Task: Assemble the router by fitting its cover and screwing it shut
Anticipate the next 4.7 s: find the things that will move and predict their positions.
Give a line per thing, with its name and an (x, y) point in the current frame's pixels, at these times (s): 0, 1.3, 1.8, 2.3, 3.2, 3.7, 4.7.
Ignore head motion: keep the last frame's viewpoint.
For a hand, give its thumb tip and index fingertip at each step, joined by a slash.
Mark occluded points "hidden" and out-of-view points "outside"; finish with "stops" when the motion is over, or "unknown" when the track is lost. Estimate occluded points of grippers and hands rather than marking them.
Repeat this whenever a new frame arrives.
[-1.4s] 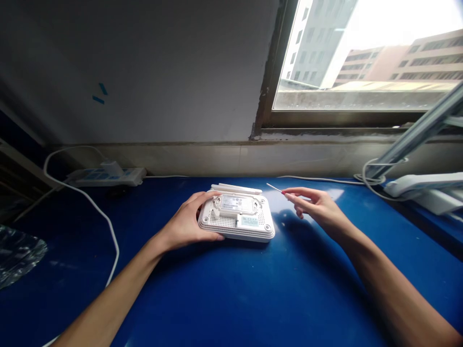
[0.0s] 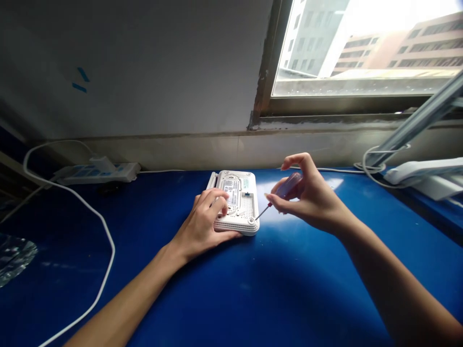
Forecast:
small screwdriver with translucent handle: (279, 195) (261, 208) (263, 209) stops
left hand: (237, 233)/(224, 218) (232, 236)/(231, 198) stops
right hand: (264, 203)/(282, 172) (246, 204)/(248, 203) (253, 209)/(247, 201) (252, 207)/(249, 199) (256, 214)/(252, 200) (254, 210)/(250, 201) (258, 206)/(249, 192)

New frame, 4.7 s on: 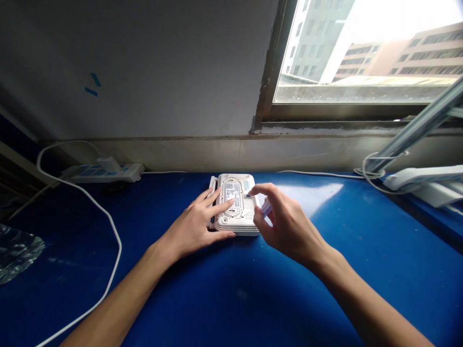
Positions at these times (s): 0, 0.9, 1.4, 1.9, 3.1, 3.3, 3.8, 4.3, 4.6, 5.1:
small screwdriver with translucent handle: (265, 208) (264, 209) (266, 207) (266, 208) (269, 207) (268, 208) (268, 208) (266, 208) (274, 201) (284, 190)
right hand: (259, 207)/(251, 194) (256, 207)/(252, 196) (257, 204)/(248, 186) (258, 209)/(250, 180) (262, 205)/(251, 186) (257, 207)/(250, 187) (258, 205)/(248, 192) (258, 209)/(246, 189) (263, 205)/(258, 173) (270, 189)/(281, 158)

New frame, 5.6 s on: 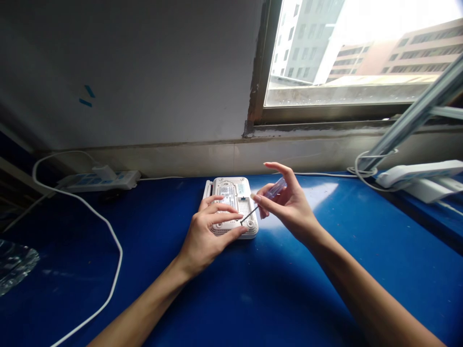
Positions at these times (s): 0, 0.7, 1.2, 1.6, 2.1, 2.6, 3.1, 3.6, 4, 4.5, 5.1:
white router: (231, 206) (231, 206) (231, 206) (231, 206) (228, 210) (227, 219) stops
small screwdriver with translucent handle: (267, 198) (299, 182) (311, 183) (312, 184) (303, 181) (299, 183) (294, 181) (263, 209) stops
small dark screw: (241, 223) (251, 215) (277, 205) (281, 209) (268, 209) (268, 209) (268, 209) hidden hidden hidden hidden
left hand: (245, 227)/(243, 216) (243, 216)/(248, 216) (266, 206)/(268, 209) (269, 208)/(270, 206) (252, 223)/(238, 183) (230, 249)/(251, 207) (230, 250)/(250, 216) (231, 251)/(241, 211) (232, 251)/(238, 210) stops
right hand: (255, 197)/(264, 166) (284, 181)/(298, 156) (299, 181)/(310, 162) (299, 181)/(310, 161) (291, 180)/(311, 171) (286, 183)/(304, 172) (281, 181)/(298, 162) (251, 216)/(256, 198) (247, 210)/(260, 218) (257, 214)/(241, 190) (258, 215)/(236, 186)

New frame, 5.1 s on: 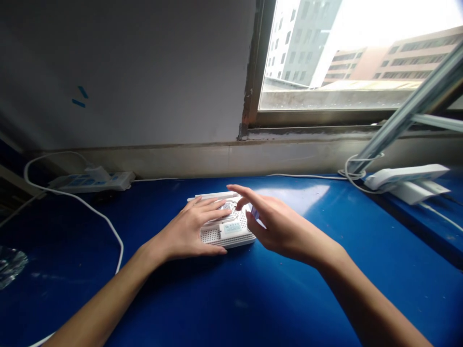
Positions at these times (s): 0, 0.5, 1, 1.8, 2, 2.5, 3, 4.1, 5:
right hand: (249, 216)/(228, 188) (252, 214)/(223, 186) (252, 212)/(224, 193) (246, 218)/(223, 202) (238, 212)/(237, 217) (239, 214)/(235, 212) (241, 215)/(228, 212) (232, 221)/(226, 216) (240, 216)/(226, 216)

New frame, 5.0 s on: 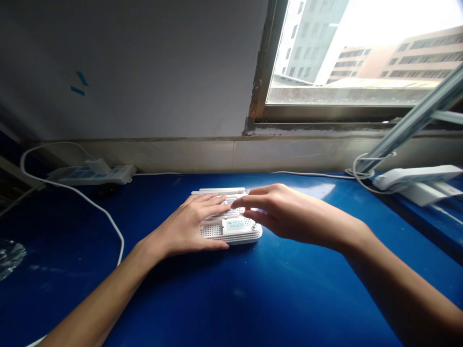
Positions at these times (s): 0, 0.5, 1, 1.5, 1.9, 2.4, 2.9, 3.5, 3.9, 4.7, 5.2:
right hand: (247, 214)/(232, 213) (257, 214)/(228, 201) (258, 223)/(230, 205) (257, 223)/(232, 207) (257, 224)/(233, 211) (247, 222)/(240, 218) (250, 218)/(247, 219) (257, 217)/(229, 205) (255, 218)/(226, 201) (259, 223)/(225, 198) (260, 222)/(233, 200)

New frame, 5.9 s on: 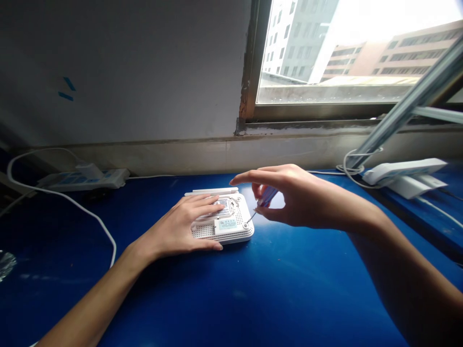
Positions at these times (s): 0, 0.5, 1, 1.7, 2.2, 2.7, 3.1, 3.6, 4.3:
white router: (217, 217) (217, 217) (217, 217) (217, 217) (218, 217) (215, 220) (213, 230) (212, 242) (220, 247)
small screwdriver with translucent handle: (264, 200) (283, 184) (302, 179) (303, 178) (276, 177) (248, 187) (231, 190) (247, 202) (253, 207)
small dark screw: (246, 224) (257, 213) (256, 203) (257, 206) (257, 206) (257, 206) hidden hidden hidden
left hand: (219, 248)/(226, 205) (263, 219)/(261, 211) (251, 201)/(253, 207) (255, 198)/(257, 198) (226, 247)/(228, 197) (221, 251)/(222, 199) (217, 269)/(225, 209) (220, 280)/(229, 216) (227, 249)/(234, 221)
right hand: (260, 208)/(231, 186) (277, 194)/(251, 166) (296, 187)/(274, 165) (294, 188)/(274, 166) (268, 185)/(253, 162) (243, 194)/(228, 176) (225, 193)/(218, 186) (240, 208)/(229, 191) (242, 210)/(232, 193)

